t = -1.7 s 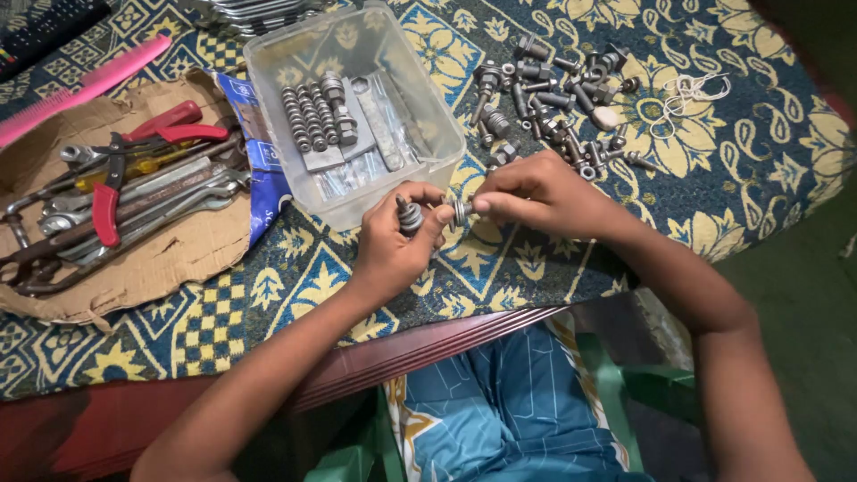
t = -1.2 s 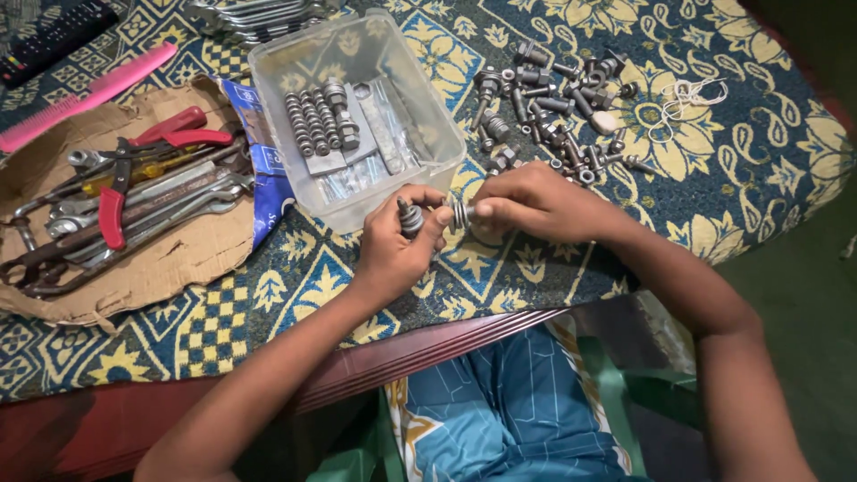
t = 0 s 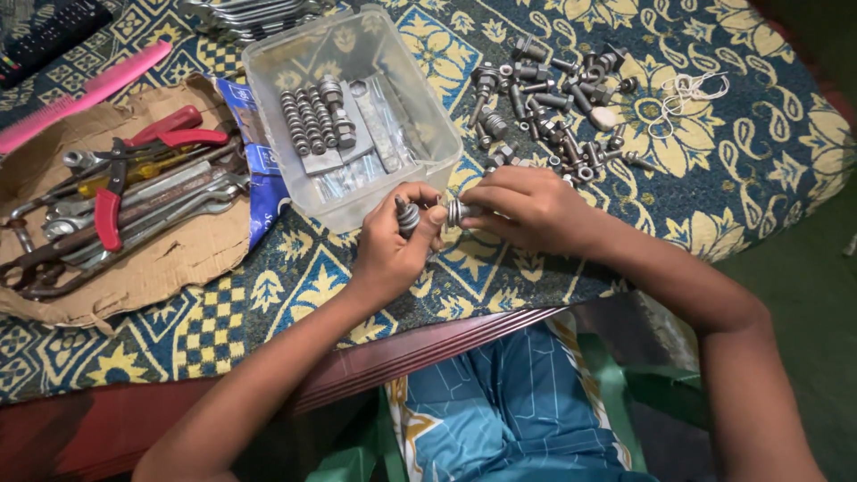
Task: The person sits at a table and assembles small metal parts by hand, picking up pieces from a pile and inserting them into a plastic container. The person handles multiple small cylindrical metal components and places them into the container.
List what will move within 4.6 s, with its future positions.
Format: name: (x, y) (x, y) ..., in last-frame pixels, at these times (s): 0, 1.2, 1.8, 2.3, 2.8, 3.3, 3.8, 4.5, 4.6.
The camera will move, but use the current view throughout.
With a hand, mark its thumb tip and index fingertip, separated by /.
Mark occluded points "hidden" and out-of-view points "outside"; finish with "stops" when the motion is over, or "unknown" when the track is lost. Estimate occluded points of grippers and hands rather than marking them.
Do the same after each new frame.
long bolt stacked with washers and nuts: (407, 216) (404, 212) (409, 213) (414, 216) (423, 232) (427, 224) (429, 230) (418, 235) (411, 233)
bunch of round washers: (453, 212) (453, 238) hidden hidden hidden hidden hidden (456, 237) (456, 237)
square metal plate with a hole: hidden hidden hidden (444, 193) (423, 213) (430, 208) (431, 214) (406, 199) (397, 195)
left hand: (440, 211)/(437, 200) (437, 207)/(438, 199) (441, 212)/(440, 198) (450, 221)/(441, 204) (426, 222)/(442, 197) (433, 228)/(436, 191) (441, 232)/(446, 219) (417, 209)/(426, 206) (411, 206)/(418, 202)
right hand: (467, 228)/(466, 199) (478, 222)/(469, 199) (451, 228)/(438, 181) (460, 190)/(456, 176) (439, 198)/(427, 196) (445, 199)/(436, 199) (444, 205)/(435, 204) (475, 163)/(477, 153) (473, 170)/(474, 155)

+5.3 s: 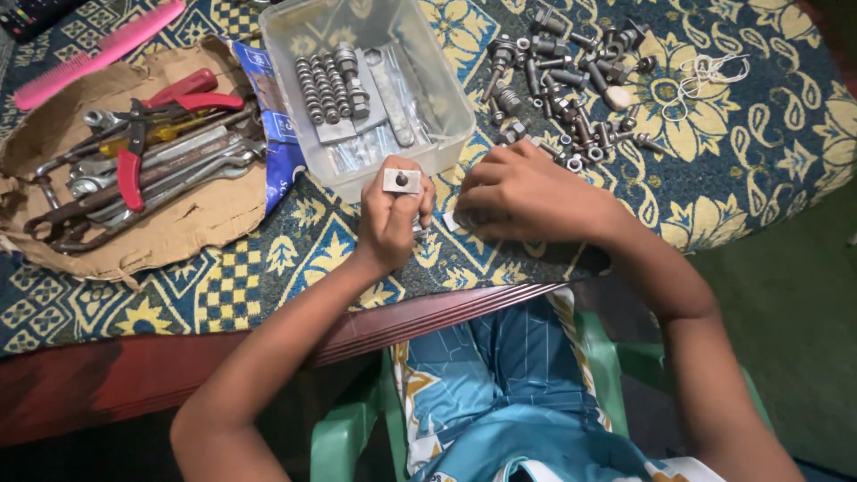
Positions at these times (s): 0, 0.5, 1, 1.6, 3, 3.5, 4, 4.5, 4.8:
bunch of round washers: (463, 218) (461, 223) (466, 216) hidden hidden (454, 216) (454, 216) (451, 217) (446, 175)
left hand: (410, 191)/(419, 187) (415, 190)/(424, 188) (418, 192)/(425, 188) (418, 190)/(426, 190) (421, 189)/(429, 188) (421, 187)/(429, 189) (422, 188)/(429, 186) (405, 183)/(419, 149) (396, 182)/(420, 153)
right hand: (482, 238)/(463, 209) (475, 237)/(466, 215) (483, 215)/(471, 190) (477, 241)/(454, 217) (471, 236)/(449, 215) (475, 236)/(449, 206) (474, 238)/(449, 206) (469, 224)/(447, 206) (464, 187)/(439, 164)

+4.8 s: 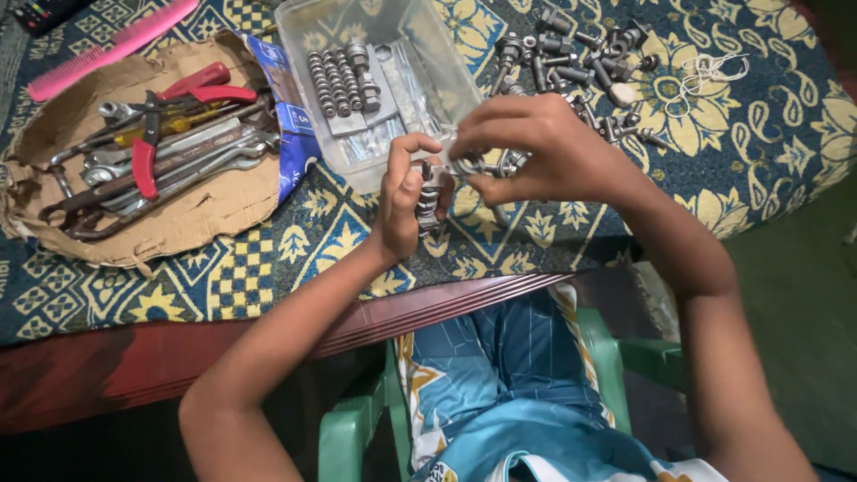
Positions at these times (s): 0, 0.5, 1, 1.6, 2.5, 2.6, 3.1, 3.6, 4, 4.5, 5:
long bolt stacked with washers and nuts: (427, 199) (430, 202) (433, 208) (437, 205) (438, 222) (437, 225) (432, 202) (434, 218) (437, 229) stops
bunch of round washers: (463, 165) (437, 168) (433, 177) (439, 178) (436, 190) (435, 191) (440, 155) (435, 189) (439, 191) (442, 195) (440, 210)
left hand: (414, 173)/(435, 146) (410, 191)/(437, 144) (413, 183)/(436, 143) (418, 169)/(445, 150) (400, 161)/(442, 189) (400, 160)/(440, 190) (397, 160)/(435, 157) (398, 176)/(438, 189) (400, 169)/(441, 193) (418, 164)/(445, 190) (426, 174)/(459, 186)
right hand: (481, 178)/(457, 154) (444, 197)/(419, 165) (441, 199)/(420, 167) (444, 201)/(432, 163) (443, 213)/(434, 174) (441, 215)/(433, 176) (434, 178)/(440, 144) (431, 208)/(432, 176) (436, 210)/(435, 175) (437, 219)/(448, 182) (454, 210)/(462, 185)

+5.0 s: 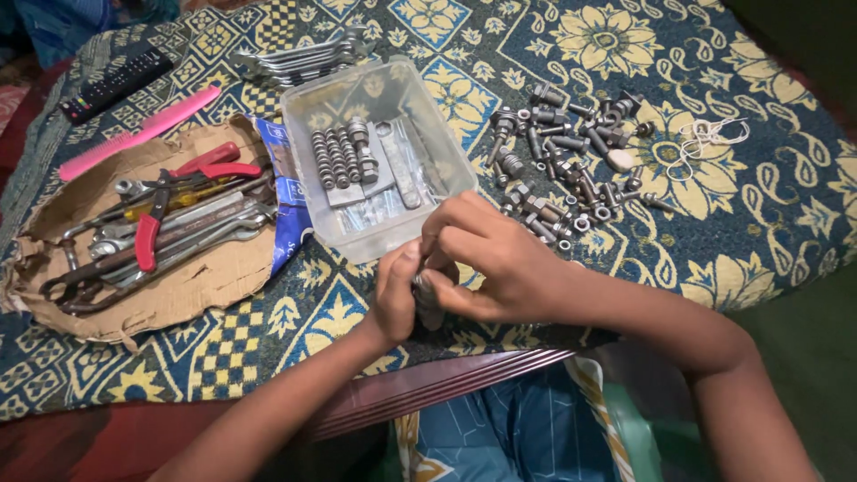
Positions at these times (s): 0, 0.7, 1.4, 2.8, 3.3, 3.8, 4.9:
long bolt stacked with washers and nuts: (427, 301) (431, 301) (433, 298) (439, 285) (442, 278) (442, 276) (438, 282)
bunch of round washers: (423, 284) (432, 283) (435, 276) (442, 265) stops
small steel nut: hidden hidden hidden hidden hidden (514, 222) (481, 235)
left hand: (411, 247)/(448, 257) (427, 268)/(452, 258) (434, 265)/(469, 263) (440, 262)/(461, 268) stops
right hand: (433, 284)/(439, 259) (445, 275)/(446, 259) (453, 268)/(454, 255) (563, 177)/(545, 157) (545, 180)/(539, 170) (512, 238)/(511, 225) (504, 224)/(481, 204)

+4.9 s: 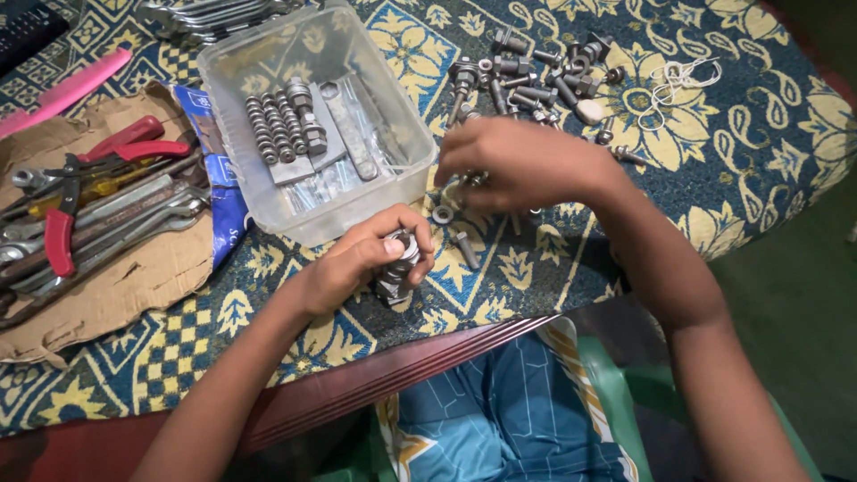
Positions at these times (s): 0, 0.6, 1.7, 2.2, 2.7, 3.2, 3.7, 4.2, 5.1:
small steel nut: (443, 213) (447, 213) (455, 200) (408, 226) (404, 226) (408, 228) (407, 220) (402, 229) (402, 232)
left hand: (396, 247)/(424, 248) (396, 250)/(425, 249) (395, 247)/(422, 245) (404, 244)/(431, 234) (388, 220)/(427, 223) (393, 224)/(433, 225) (395, 230)/(434, 236) (392, 225)/(435, 220) (390, 232)/(433, 227)
right hand: (467, 198)/(441, 178) (463, 231)/(437, 215) (463, 216)/(457, 205) (434, 234)/(431, 218) (431, 241)/(415, 227) (425, 232)/(409, 213) (418, 213)/(408, 204) (417, 230)/(411, 214) (426, 219)/(392, 208)

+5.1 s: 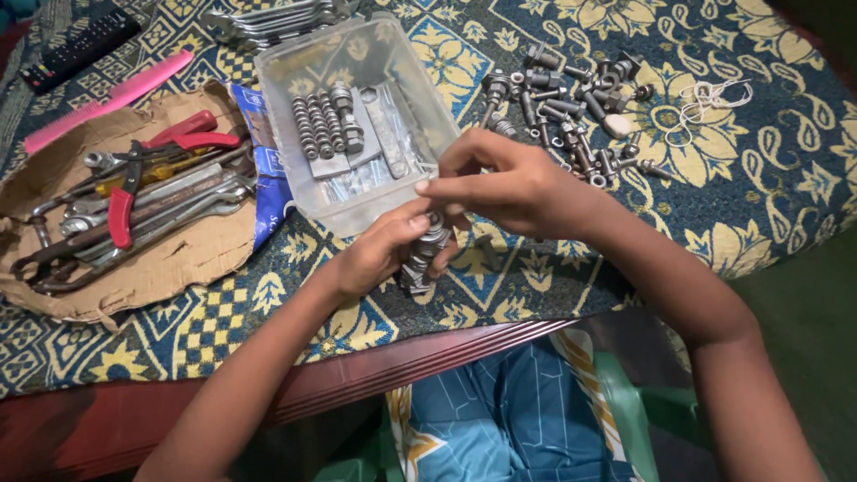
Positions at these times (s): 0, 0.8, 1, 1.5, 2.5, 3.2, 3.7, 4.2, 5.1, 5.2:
bunch of round washers: (434, 234) (431, 239) (428, 242) (431, 244) (427, 245) (430, 239) (411, 230) (410, 230) (419, 237) (420, 236)
small steel nut: (435, 218) (430, 223) (430, 228) (435, 233) (430, 235) (432, 227) (409, 220) (410, 219) (420, 226) (422, 226)
left hand: (423, 218)/(462, 219) (421, 220)/(450, 227) (419, 211)/(457, 217) (419, 217)/(457, 233) (412, 213)/(454, 235) (419, 218)/(456, 240) (403, 213)/(452, 204) (404, 213)/(424, 228) (411, 222)/(437, 239) (411, 222)/(437, 240)
right hand: (458, 209)/(428, 194) (448, 233)/(441, 222) (451, 242)/(439, 228) (455, 242)/(454, 226) (442, 240)/(446, 223) (491, 129)/(497, 122) (588, 75)/(589, 67) (567, 151)/(554, 131) (570, 173)/(563, 155) (571, 173)/(564, 154)

